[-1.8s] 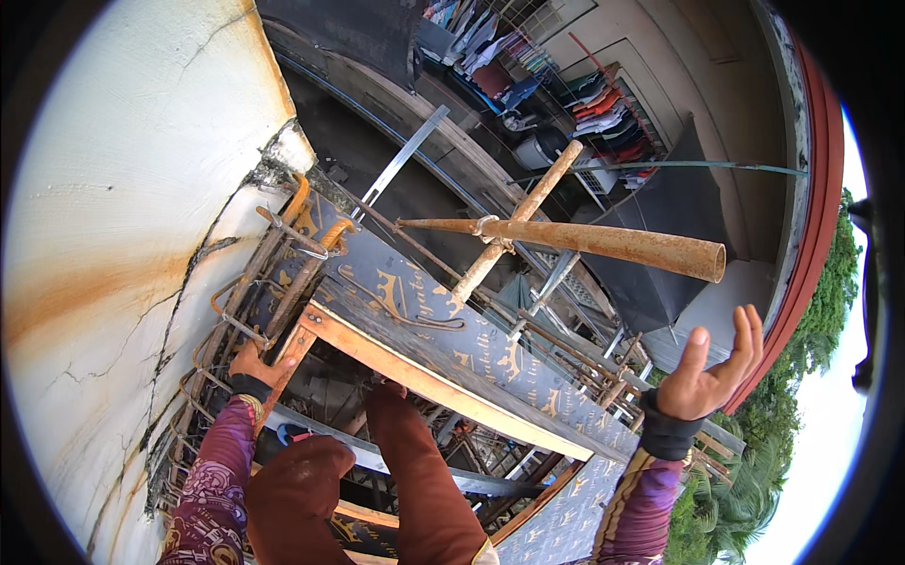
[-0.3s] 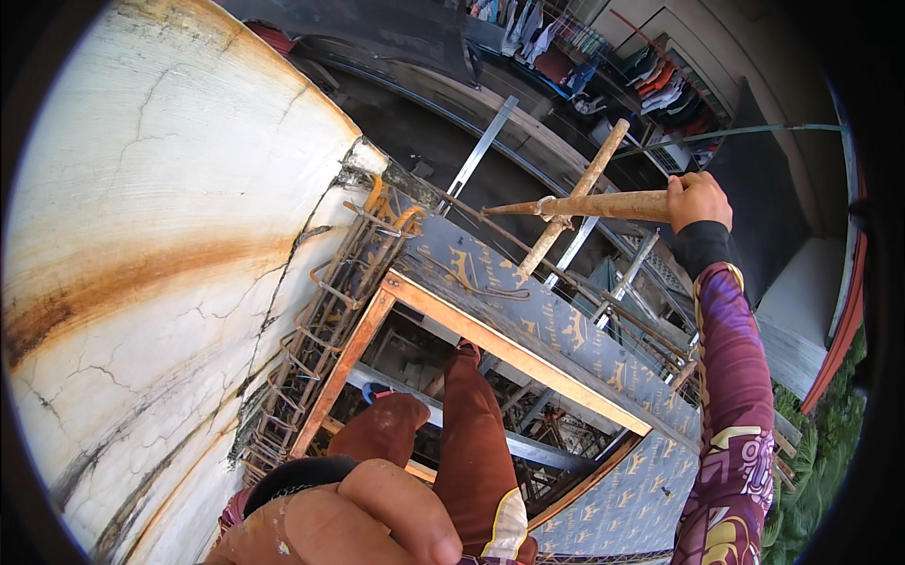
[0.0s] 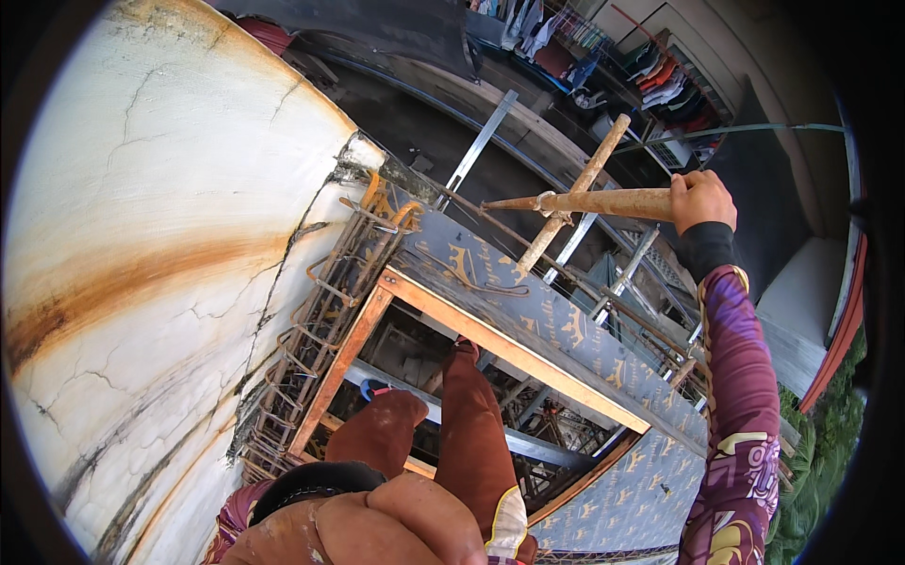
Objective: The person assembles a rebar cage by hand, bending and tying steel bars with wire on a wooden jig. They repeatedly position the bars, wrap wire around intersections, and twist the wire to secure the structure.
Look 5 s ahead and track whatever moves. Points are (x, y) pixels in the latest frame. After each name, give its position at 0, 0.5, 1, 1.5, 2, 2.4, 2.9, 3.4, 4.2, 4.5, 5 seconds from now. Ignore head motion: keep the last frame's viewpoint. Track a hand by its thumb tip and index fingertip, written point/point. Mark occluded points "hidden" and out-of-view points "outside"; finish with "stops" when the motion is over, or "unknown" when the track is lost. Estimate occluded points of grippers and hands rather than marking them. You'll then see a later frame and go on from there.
left hand: outside (438, 545)/(513, 531) outside/(768, 554) outside unknown

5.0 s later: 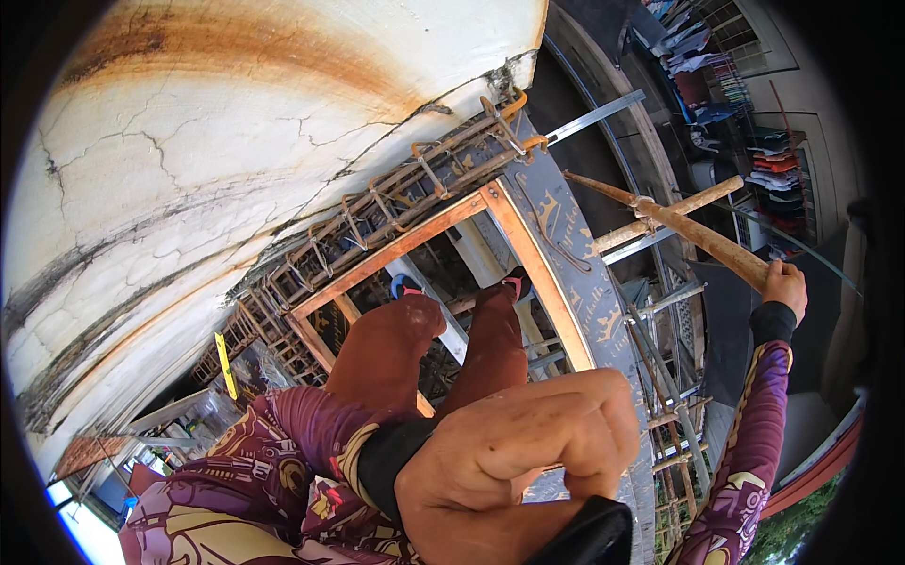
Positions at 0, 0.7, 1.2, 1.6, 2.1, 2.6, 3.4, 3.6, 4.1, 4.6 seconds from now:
left hand: (616, 539)/(605, 516) (549, 490)/(543, 495) (490, 249)/(466, 194) (504, 220)/(478, 165) (501, 217)/(477, 159) (501, 219)/(479, 162) (496, 219)/(475, 161) (491, 220)/(471, 160) (502, 194)/(461, 157) (498, 176)/(464, 157)
right hand: (778, 260)/(781, 270) (777, 267)/(779, 277) (778, 267)/(778, 279) (781, 272)/(783, 285) (785, 271)/(787, 284) (786, 276)/(788, 289) (806, 280)/(802, 285) (814, 291)/(816, 280) (806, 280)/(809, 264) (805, 293)/(806, 270)

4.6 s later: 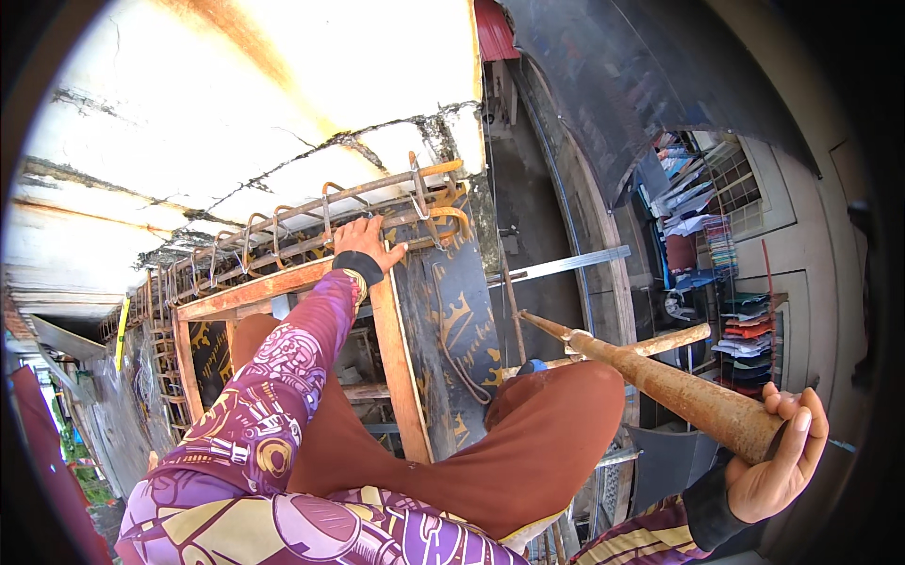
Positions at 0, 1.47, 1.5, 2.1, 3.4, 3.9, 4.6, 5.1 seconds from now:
left hand: (402, 248)/(377, 218) (403, 379)/(391, 356) (409, 413)/(399, 391) outside/(405, 555) unknown
right hand: (803, 424)/(807, 387) (807, 390)/(810, 373) (811, 392)/(814, 375) (789, 375)/(807, 349) (800, 363)/(802, 348) (804, 356)/(804, 339) (801, 367)/(802, 349) (805, 353)/(803, 337)

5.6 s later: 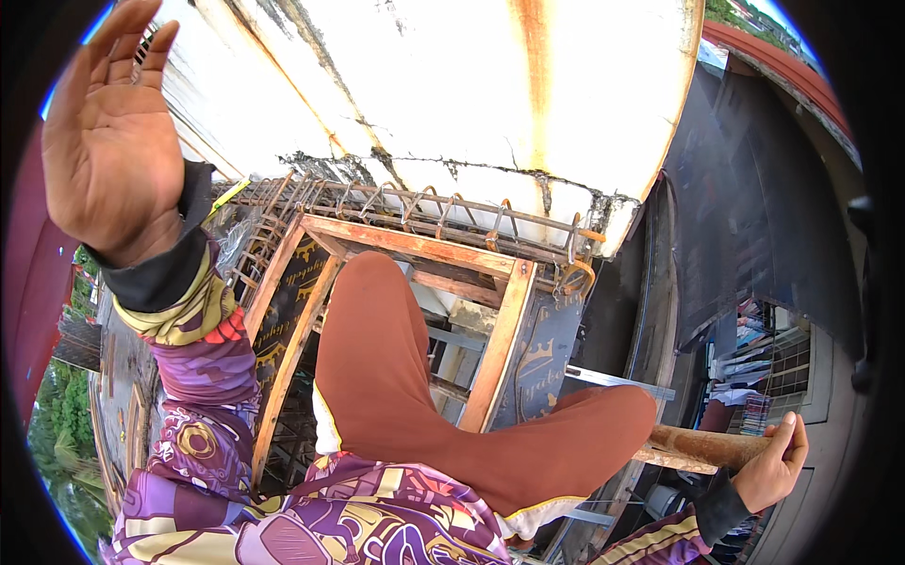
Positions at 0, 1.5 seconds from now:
left hand: (110, 63)/(174, 2) (454, 258)/(449, 244)
right hand: (790, 412)/(790, 412) (495, 326)/(511, 312)

